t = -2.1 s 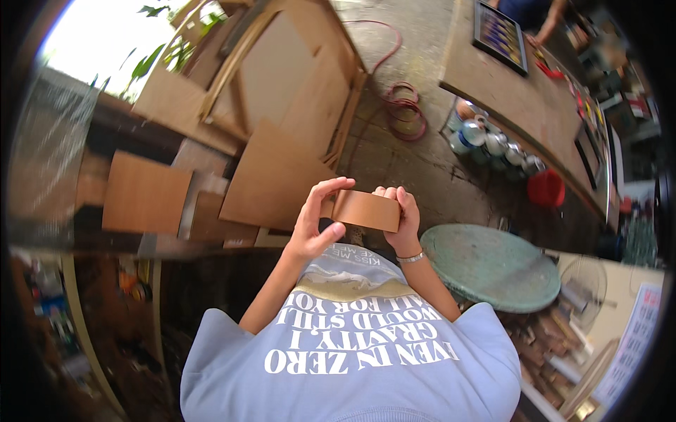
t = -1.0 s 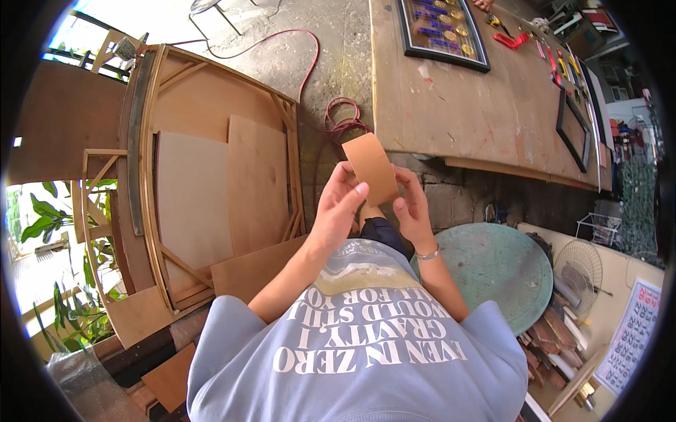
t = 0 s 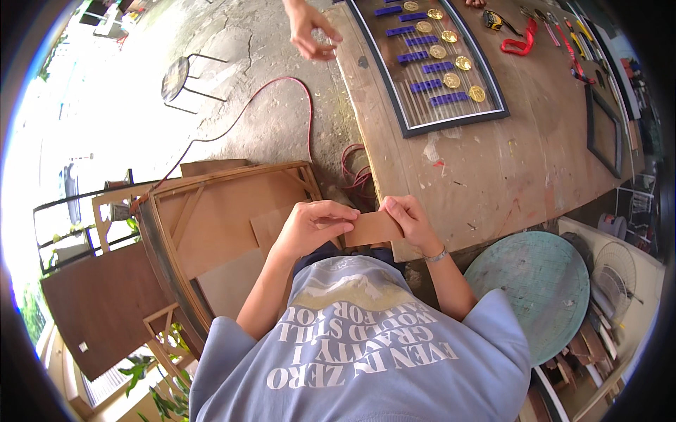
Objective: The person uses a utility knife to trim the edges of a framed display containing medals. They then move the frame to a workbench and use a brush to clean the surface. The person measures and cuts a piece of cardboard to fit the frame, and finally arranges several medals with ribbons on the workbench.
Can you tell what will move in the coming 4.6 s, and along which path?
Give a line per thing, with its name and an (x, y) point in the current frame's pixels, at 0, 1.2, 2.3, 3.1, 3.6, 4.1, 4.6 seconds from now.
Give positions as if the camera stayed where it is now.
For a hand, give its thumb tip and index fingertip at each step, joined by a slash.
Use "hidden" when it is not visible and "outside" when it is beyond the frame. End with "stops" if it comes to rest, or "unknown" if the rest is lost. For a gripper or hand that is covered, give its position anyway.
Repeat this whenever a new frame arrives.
roll of brown packing tape: (373, 229) (287, 88) (303, 10) (280, 6) (282, 4) (278, 24) (278, 33)
left hand: (348, 227)/(353, 216) (263, 70)/(278, 58) outside outside outside outside outside
right hand: (386, 200)/(386, 221) (319, 59)/(304, 73) (305, 15)/(322, 10) (258, 19)/(268, 14) (255, 13)/(270, 11) (277, 16)/(278, 29) (273, 25)/(276, 35)

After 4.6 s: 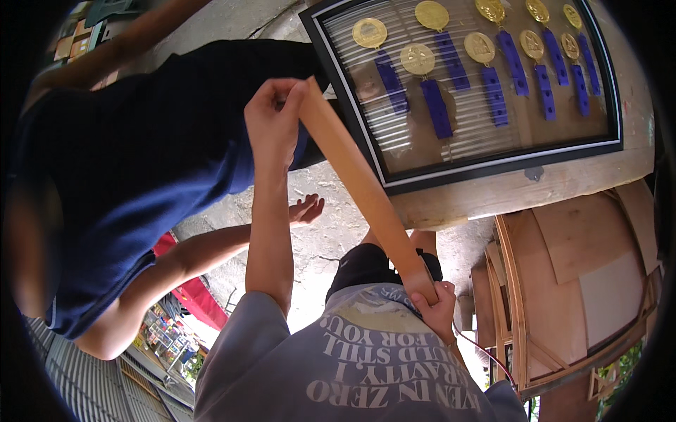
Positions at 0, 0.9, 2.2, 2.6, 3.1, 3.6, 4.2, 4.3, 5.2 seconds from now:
roll of brown packing tape: (421, 287) (401, 262) (393, 256) (390, 256) (390, 253) (382, 255) (387, 252) stops
left hand: (302, 87)/(300, 88) (306, 14)/(298, 17) (307, 14)/(299, 16) (318, 22)/(303, 10) (320, 27)/(305, 17) (316, 28)/(310, 25) (324, 41)/(315, 35) (325, 44)/(318, 37) (340, 75)/(329, 63)
right hand: (410, 298)/(423, 288) (392, 273)/(403, 272) (385, 266)/(399, 270) (382, 265)/(396, 270) (382, 263)/(395, 269) (372, 266)/(389, 268) (380, 262)/(392, 261) (380, 262)/(392, 261) (383, 258)/(395, 259)

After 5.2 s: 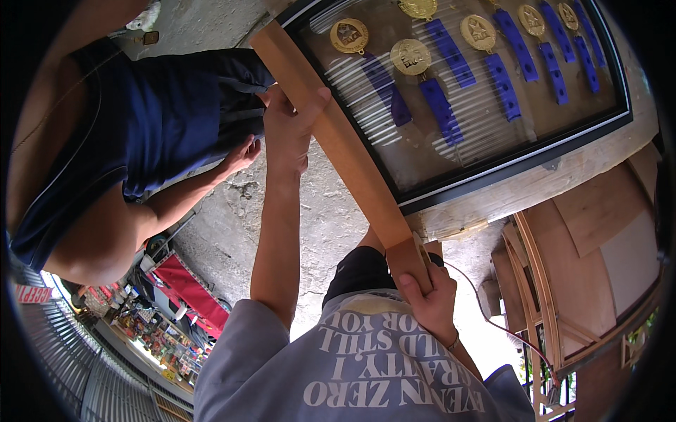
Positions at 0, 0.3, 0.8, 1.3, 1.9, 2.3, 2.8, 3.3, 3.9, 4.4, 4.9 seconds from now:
roll of brown packing tape: (409, 266) (408, 265) (406, 265) (408, 266) (408, 265) (407, 264) (410, 264) (422, 261) (426, 262) (426, 263) (419, 244)
left hand: (324, 89)/(309, 76) (334, 105)/(322, 91) (351, 130)/(337, 115) (358, 148)/(347, 134) (374, 175)/(359, 161) (394, 210)/(380, 194) (400, 225)/(404, 210) (410, 227)/(418, 218) (410, 227)/(416, 219) (408, 228)/(414, 216) (402, 215)/(411, 206)
right hand: (404, 278)/(417, 275) (404, 277)/(415, 274) (400, 276)/(411, 272) (401, 278)/(417, 278) (399, 276)/(418, 285) (398, 275)/(413, 274) (412, 229)/(420, 219) (391, 166)/(399, 164) (311, 38)/(322, 34) (295, 24)/(310, 20) (397, 165)/(406, 164)

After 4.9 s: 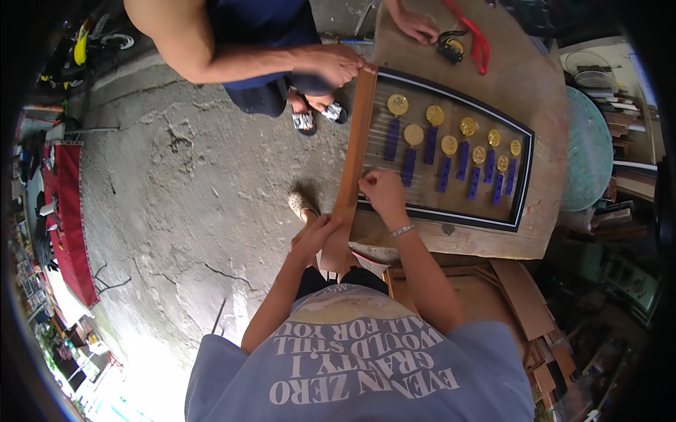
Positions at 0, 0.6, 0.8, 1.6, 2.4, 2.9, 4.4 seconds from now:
roll of brown packing tape: (335, 248) (335, 247) (337, 249) (341, 248) (330, 238) (326, 233) (333, 233)
left hand: (338, 218)/(340, 221) (334, 224)/(330, 237) (334, 227)/(329, 240) (339, 229)/(335, 234) (326, 216)/(329, 227) (324, 210)/(325, 215) (332, 231)/(333, 227)
right hand: (361, 182)/(364, 186) (358, 173)/(360, 174) (367, 120)/(369, 124) (366, 76)/(379, 93) (368, 184)/(381, 187) (343, 262)/(346, 254) (332, 263)/(338, 251)

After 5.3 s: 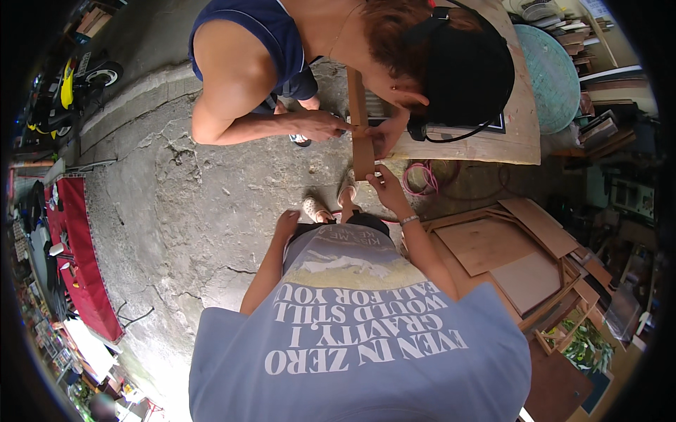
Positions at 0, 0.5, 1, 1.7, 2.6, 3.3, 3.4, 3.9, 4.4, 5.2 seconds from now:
roll of brown packing tape: (363, 159) (363, 158) (361, 159) (360, 159) (361, 159) (362, 162) (364, 164) (396, 183) (512, 152) (512, 140)
left hand: (296, 213)/(293, 214) (283, 235)/(278, 238) (287, 216)/(286, 222) (288, 221)/(286, 226) (288, 222)/(287, 226) (289, 221)/(287, 227) (289, 221)/(288, 226) (287, 226)/(290, 231) (288, 229)/(289, 233) (309, 249)/(310, 251)
right hand: (365, 176)/(367, 170) (365, 176)/(368, 170) (364, 176)/(369, 171) (363, 177)/(367, 172) (363, 177)/(368, 171) (362, 182)/(366, 174) (363, 185)/(367, 176) (401, 201)/(405, 193) (503, 159)/(506, 158) (466, 186)/(471, 187)

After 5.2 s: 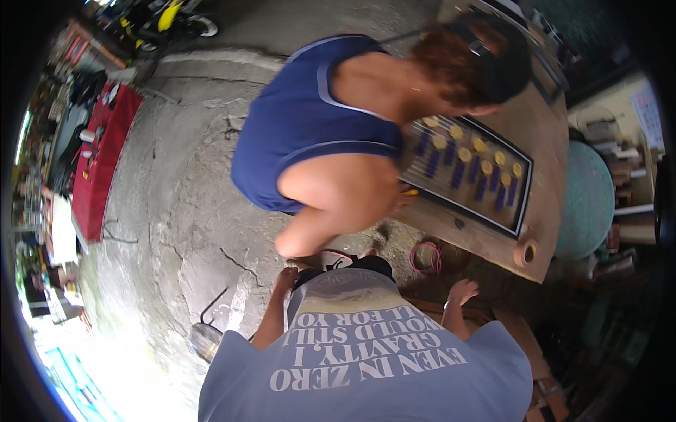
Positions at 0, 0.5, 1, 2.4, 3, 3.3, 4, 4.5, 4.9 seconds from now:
left hand: (298, 266)/(298, 269) (248, 298)/(253, 301) (249, 302)/(259, 303) (144, 180)/(145, 180) (182, 114)/(184, 117) (198, 97)/(197, 101) (275, 15)/(275, 21) (267, 34)/(265, 39) (303, 8)/(301, 13)
right hand: (464, 279)/(468, 282) (335, 268)/(341, 269) (210, 214)/(218, 221) unknown

